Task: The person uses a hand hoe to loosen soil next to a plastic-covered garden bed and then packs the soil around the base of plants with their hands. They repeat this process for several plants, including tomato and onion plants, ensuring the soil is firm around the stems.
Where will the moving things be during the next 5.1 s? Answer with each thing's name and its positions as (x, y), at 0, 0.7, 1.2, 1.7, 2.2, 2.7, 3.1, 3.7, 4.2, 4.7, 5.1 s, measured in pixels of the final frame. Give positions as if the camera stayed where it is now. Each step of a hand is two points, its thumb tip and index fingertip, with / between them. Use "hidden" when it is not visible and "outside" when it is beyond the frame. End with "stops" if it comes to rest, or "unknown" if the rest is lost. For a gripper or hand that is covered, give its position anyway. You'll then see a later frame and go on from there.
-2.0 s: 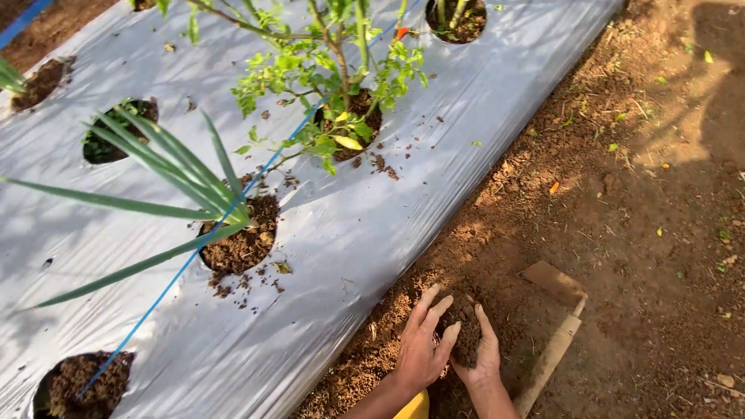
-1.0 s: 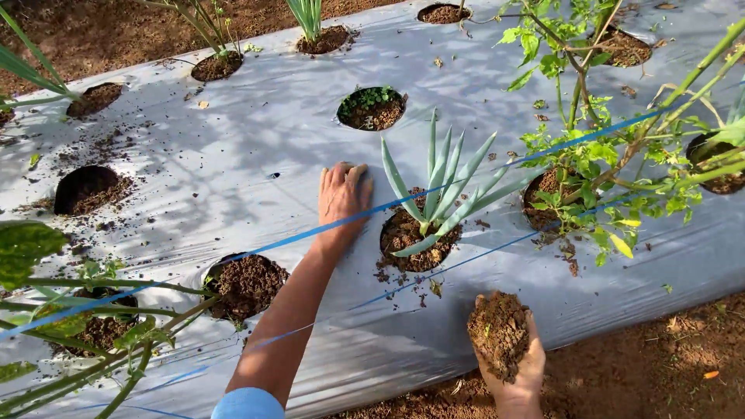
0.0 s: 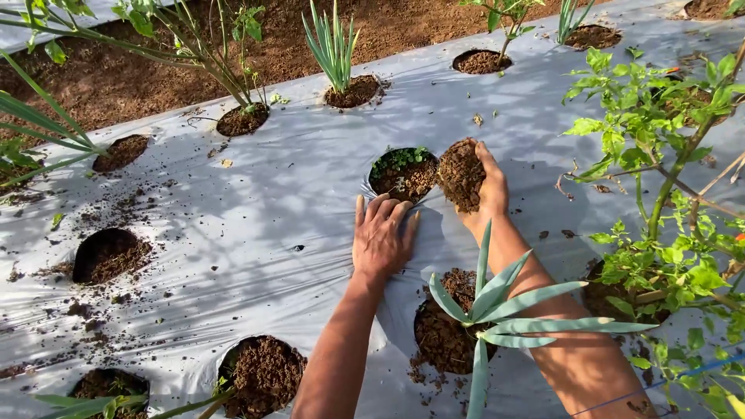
handful of brown soil: (461, 175) (391, 167) (391, 173) (380, 179) (408, 162) (401, 173) stops
left hand: (419, 216)/(411, 204) (393, 218)/(384, 195) (394, 223)/(389, 198) (393, 223)/(389, 205) (393, 221)/(391, 208) (394, 219)/(392, 202) (401, 220)/(399, 206) (415, 299)/(414, 283) outside outside outside
right hand: (480, 147)/(468, 144) (385, 181)/(388, 157) (396, 179)/(408, 154) (369, 170)/(372, 142) (371, 179)/(364, 174) (407, 202)/(405, 175) (510, 301)/(502, 285) outside outside outside outside

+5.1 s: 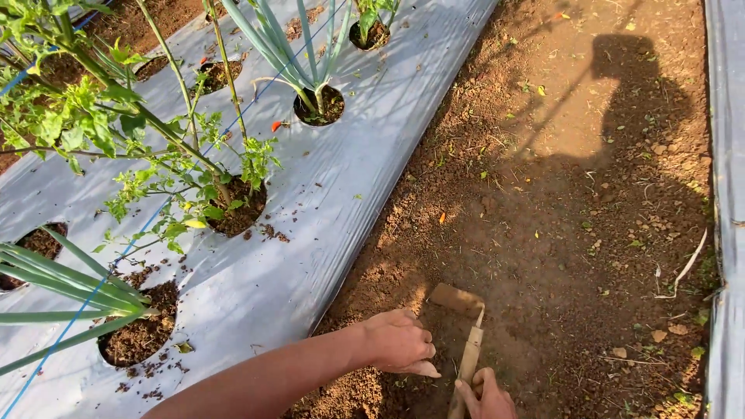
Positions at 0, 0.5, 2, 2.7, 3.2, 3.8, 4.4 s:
hand hoe with wooden handle: (473, 343) (473, 343) (566, 379) outside outside outside outside
left hand: (428, 373)/(416, 354) (433, 387)/(417, 376) outside/(511, 409) outside outside outside outside
right hand: (457, 381)/(476, 389) (458, 379)/(470, 400) (545, 407)/(531, 415) outside outside outside outside

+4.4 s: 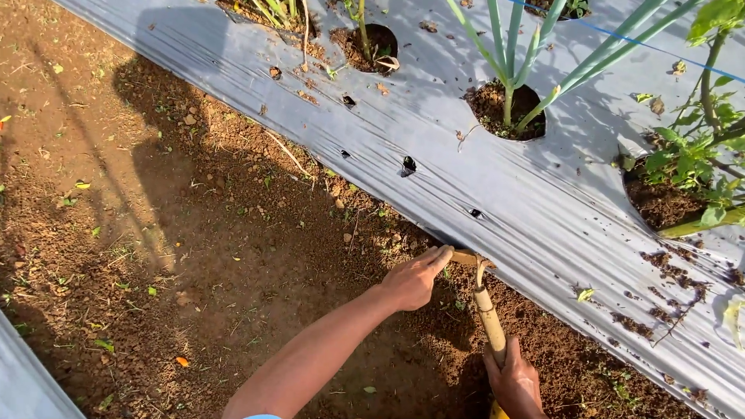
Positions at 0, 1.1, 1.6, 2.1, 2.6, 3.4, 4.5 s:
hand hoe with wooden handle: (485, 306) (443, 258) (416, 246) (442, 270) (456, 308) (460, 313) (485, 333)
left hand: (418, 282)/(451, 247) (390, 256)/(394, 227) (364, 261)/(371, 236) (388, 278)/(400, 251) (393, 297)/(408, 273) (399, 308)/(412, 284) (429, 315)/(443, 293)
right hand: (486, 355)/(497, 356) (451, 315)/(459, 309) (432, 274)/(442, 286) (458, 317)/(463, 323) (467, 355)/(469, 353) (470, 363)/(474, 367) (486, 382)/(487, 389)

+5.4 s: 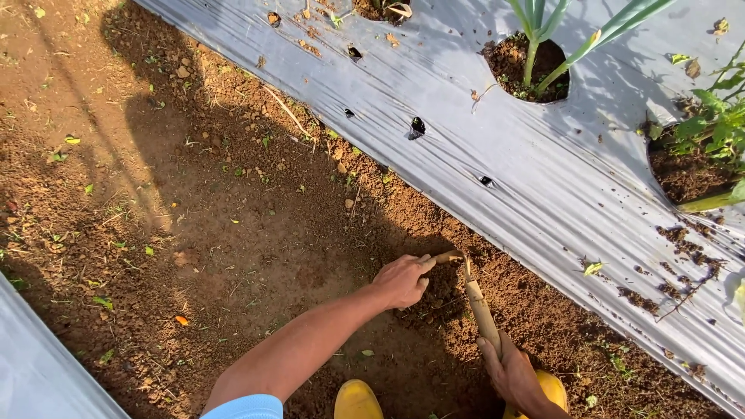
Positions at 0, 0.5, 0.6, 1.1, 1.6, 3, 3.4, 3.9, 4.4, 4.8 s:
hand hoe with wooden handle: (475, 296) (385, 200) (377, 197) (421, 244) (382, 199) (420, 230) (434, 278) (445, 283) (490, 293) (474, 319)
left hand: (424, 280)/(432, 257) (342, 218)/(344, 193) (337, 215)/(338, 189) (362, 241)/(376, 219) (342, 210)/(345, 184) (369, 225)/(383, 197) (389, 256)/(409, 233) (394, 249)/(417, 228) (423, 250)/(463, 238) (405, 266)/(454, 261)
right hand: (478, 342)/(479, 344) (407, 232)/(414, 245) (395, 228)/(404, 241) (429, 283)/(433, 300) (393, 234)/(403, 252) (420, 267)/(423, 276) (425, 317)/(423, 325) (431, 316)/(426, 324) (467, 323)/(459, 333) (449, 345)/(437, 353)

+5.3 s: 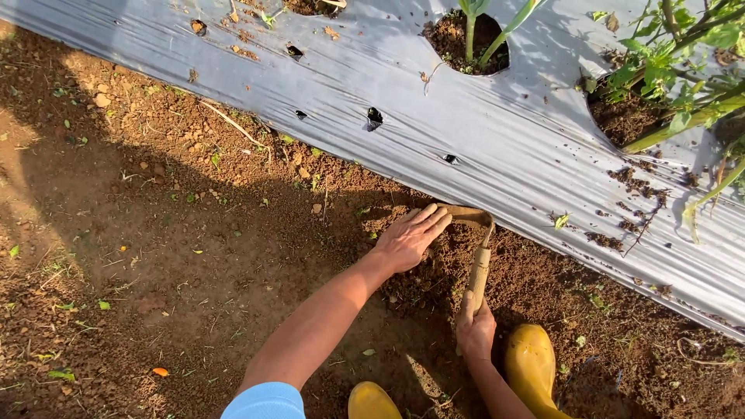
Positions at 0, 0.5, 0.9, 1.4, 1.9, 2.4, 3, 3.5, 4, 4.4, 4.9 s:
hand hoe with wooden handle: (480, 262) (470, 291) (434, 305) (435, 267) (411, 237) (403, 227) (388, 217) (381, 213) (388, 230) (401, 274) (429, 265)
left hand: (414, 236)/(451, 216) (408, 251)/(450, 238) (391, 273)/(411, 258) (350, 254)/(340, 229) (358, 275)/(348, 253) (359, 276)/(348, 255) (361, 279)/(349, 258) (362, 276)/(350, 257) (363, 274)/(353, 255) (372, 278)/(364, 242) (372, 279)/(365, 251)
right hand: (468, 293)/(462, 306) (453, 318)/(442, 331) (424, 339)/(418, 356) (425, 301)/(421, 320) (407, 272)/(404, 292) (397, 268)/(400, 286) (384, 253)/(393, 267) (382, 249)/(391, 267) (388, 266)/(397, 283) (400, 315)/(402, 329) (421, 297)/(420, 317)

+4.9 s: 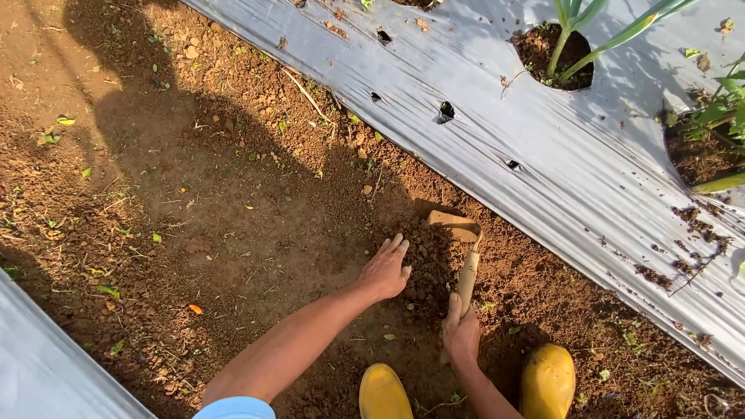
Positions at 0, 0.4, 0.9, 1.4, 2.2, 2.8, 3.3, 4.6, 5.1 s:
hand hoe with wooden handle: (469, 267) (476, 266) (486, 271) (480, 282) (477, 274) (462, 236) (446, 230) (460, 252) (468, 296)
left hand: (410, 269)/(406, 242) (410, 270)/(408, 244) (411, 270)/(409, 245) (411, 271)/(411, 245) (410, 268)/(406, 241) (408, 269)/(404, 245) (406, 267)/(404, 245) (405, 235)/(426, 205) (421, 247)/(442, 239)
right hand: (456, 296)/(450, 315) (457, 293)/(449, 309) (465, 296)/(456, 308) (461, 307)/(451, 323) (456, 304)/(448, 318) (446, 271)/(437, 289) (435, 264)/(430, 285) (453, 285)/(448, 300) (457, 326)/(450, 340)

